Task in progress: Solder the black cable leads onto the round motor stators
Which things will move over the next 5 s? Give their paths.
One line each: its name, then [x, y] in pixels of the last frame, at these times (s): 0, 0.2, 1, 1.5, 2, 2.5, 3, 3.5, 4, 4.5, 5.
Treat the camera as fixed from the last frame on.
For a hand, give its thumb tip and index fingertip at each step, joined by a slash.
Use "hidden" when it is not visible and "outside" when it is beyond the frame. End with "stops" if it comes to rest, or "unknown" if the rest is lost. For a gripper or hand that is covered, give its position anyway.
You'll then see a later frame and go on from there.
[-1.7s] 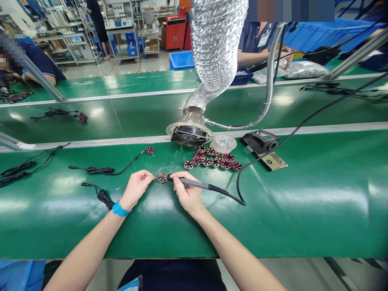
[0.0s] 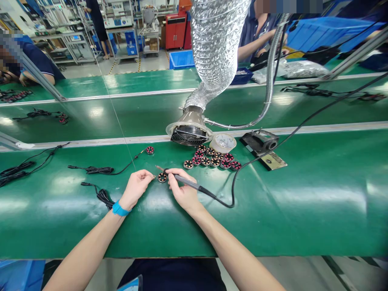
soldering iron: [182, 179] [169, 178] [166, 180] [178, 179] [189, 182] [188, 181] [190, 181] [190, 181] [190, 181] [189, 181] [172, 178]
right hand: [170, 174]/[166, 174] [162, 176]/[157, 168] [162, 178]/[154, 170] [169, 173]/[165, 168] [176, 176]/[170, 180] [176, 175]/[170, 179] [177, 175]/[171, 179] [178, 174]/[172, 178] [178, 175]/[172, 179] [177, 174]/[171, 176] [164, 177]/[160, 167]

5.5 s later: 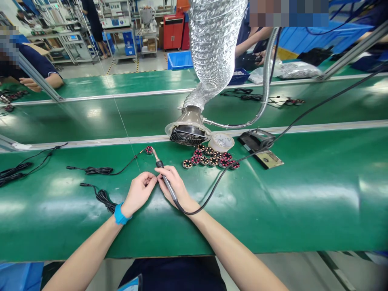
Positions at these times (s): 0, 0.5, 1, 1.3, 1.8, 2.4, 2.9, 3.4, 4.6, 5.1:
soldering iron: [166, 180] [167, 181] [169, 180] [170, 178] [171, 179] [190, 180] [189, 186] [189, 185] [191, 183] [183, 180]
thin solder wire: [122, 121] [121, 121] [120, 121] [120, 121] [120, 122] [120, 122] [120, 122] [120, 122] [121, 123] [117, 115]
right hand: [161, 178]/[154, 169] [163, 181]/[156, 171] [165, 182]/[158, 170] [166, 185]/[160, 167] [164, 182]/[160, 167] [177, 173]/[172, 174] [176, 179]/[171, 184] [177, 178]/[171, 183] [180, 176]/[173, 182] [175, 173]/[169, 171]

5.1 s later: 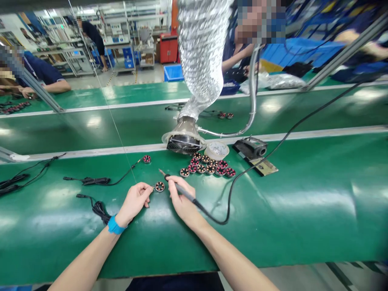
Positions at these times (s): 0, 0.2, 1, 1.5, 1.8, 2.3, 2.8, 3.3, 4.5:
soldering iron: [180, 188] [171, 187] [167, 189] [166, 187] [165, 188] [166, 189] [166, 192] [169, 194] [182, 191]
round motor stator: [159, 187] [160, 185] [164, 187] [167, 189] [167, 190] [165, 189] [160, 193] [148, 197] [154, 168]
bundled black cable: [100, 209] [100, 208] [100, 206] [100, 207] [100, 208] [101, 209] [100, 210] [102, 211] [116, 215]
thin solder wire: [115, 125] [108, 107] hidden hidden hidden [107, 112] [108, 103] [104, 102] [134, 135]
left hand: [154, 186]/[152, 192] [154, 186]/[153, 192] [155, 186]/[148, 193] [160, 191]/[153, 192] [158, 186]/[153, 191] [156, 185]/[153, 192] [158, 187]/[156, 195] [145, 177]/[149, 183] [152, 170]/[151, 164]
right hand: [172, 182]/[166, 180] [164, 187]/[160, 175] [160, 193]/[157, 175] [160, 194]/[157, 175] [161, 192]/[156, 176] [163, 191]/[155, 177] [162, 191]/[155, 182] [162, 189]/[158, 181] [177, 184]/[173, 178]

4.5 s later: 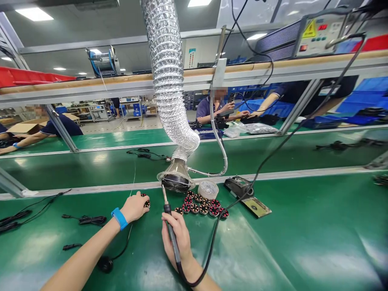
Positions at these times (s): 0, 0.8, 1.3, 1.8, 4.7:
soldering iron: [171, 230] [170, 230] [168, 235] [167, 235] [162, 231]
round motor stator: [147, 204] [107, 189] [84, 180] stops
round motor stator: [143, 196] [118, 179] [106, 171] stops
bundled black cable: [105, 264] [107, 212] [129, 205] [128, 205] [49, 188]
bundled black cable: [93, 220] [121, 197] [125, 194] [128, 200] [53, 184]
bundled black cable: [10, 227] [10, 227] [10, 227] [10, 227] [89, 242]
bundled black cable: [17, 217] [17, 217] [17, 217] [17, 217] [100, 231]
thin solder wire: [134, 174] [127, 177] [122, 178] [122, 178] hidden
left hand: [147, 209]/[147, 203] [159, 173]/[158, 168] [126, 185]/[122, 192] [123, 212]/[120, 209] [123, 232]/[124, 231]
right hand: [168, 223]/[162, 215] [169, 223]/[162, 215] [165, 226]/[158, 218] [164, 226]/[157, 219] [153, 232]/[152, 221]

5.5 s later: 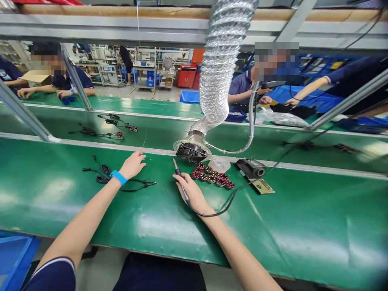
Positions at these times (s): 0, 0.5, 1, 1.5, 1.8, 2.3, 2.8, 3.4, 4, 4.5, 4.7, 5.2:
soldering iron: [182, 186] [174, 182] [172, 178] [177, 176] [174, 176] stops
thin solder wire: [145, 137] [136, 123] [147, 125] [143, 126] [143, 117] [142, 125] [143, 121] [151, 119] [141, 117] [141, 119] [143, 119] [151, 123]
left hand: [144, 163]/[145, 160] [145, 164]/[147, 168] [160, 171]/[158, 176] [162, 168]/[159, 173] [159, 171]/[160, 174] [155, 169]/[158, 170] [160, 174]/[158, 178] [162, 173]/[157, 178] [163, 173]/[157, 176] [164, 178]/[158, 182] [164, 173]/[162, 177] [162, 171]/[159, 175]
right hand: [179, 183]/[172, 175] [168, 182]/[164, 172] [165, 183]/[164, 168] [168, 178]/[168, 166] [165, 176]/[164, 166] [163, 176]/[163, 168] [165, 177]/[164, 167] stops

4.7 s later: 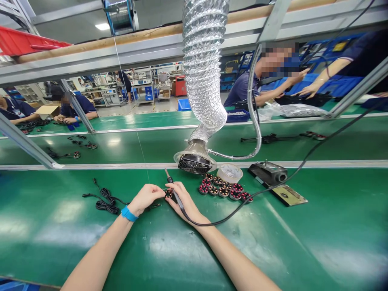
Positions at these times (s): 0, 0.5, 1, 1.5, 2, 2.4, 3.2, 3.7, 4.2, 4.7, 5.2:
round motor stator: [169, 194] [169, 195] [169, 195] [168, 195] [170, 196] [171, 195] [169, 199] [167, 202] [164, 202] stops
bundled black cable: [107, 207] [107, 207] [107, 207] [107, 207] [107, 207] [106, 206] [115, 208] stops
thin solder wire: [138, 137] [147, 139] [139, 140] [141, 141] [143, 146] hidden hidden [141, 143] [140, 140] stops
left hand: [166, 192]/[164, 198] [164, 191]/[162, 195] [165, 188]/[163, 195] [164, 189]/[161, 195] [155, 197]/[153, 199] [155, 213]/[149, 211] [166, 202]/[162, 200] [166, 198]/[165, 203] [165, 206]/[164, 205] [164, 200]/[162, 203] [162, 201]/[160, 205]
right hand: [169, 198]/[165, 187] [169, 200]/[166, 186] [169, 200]/[165, 187] [168, 200]/[165, 187] [168, 200]/[166, 187] [168, 201]/[166, 186] [168, 207]/[166, 187] [169, 197]/[168, 185] [166, 198]/[168, 186] stops

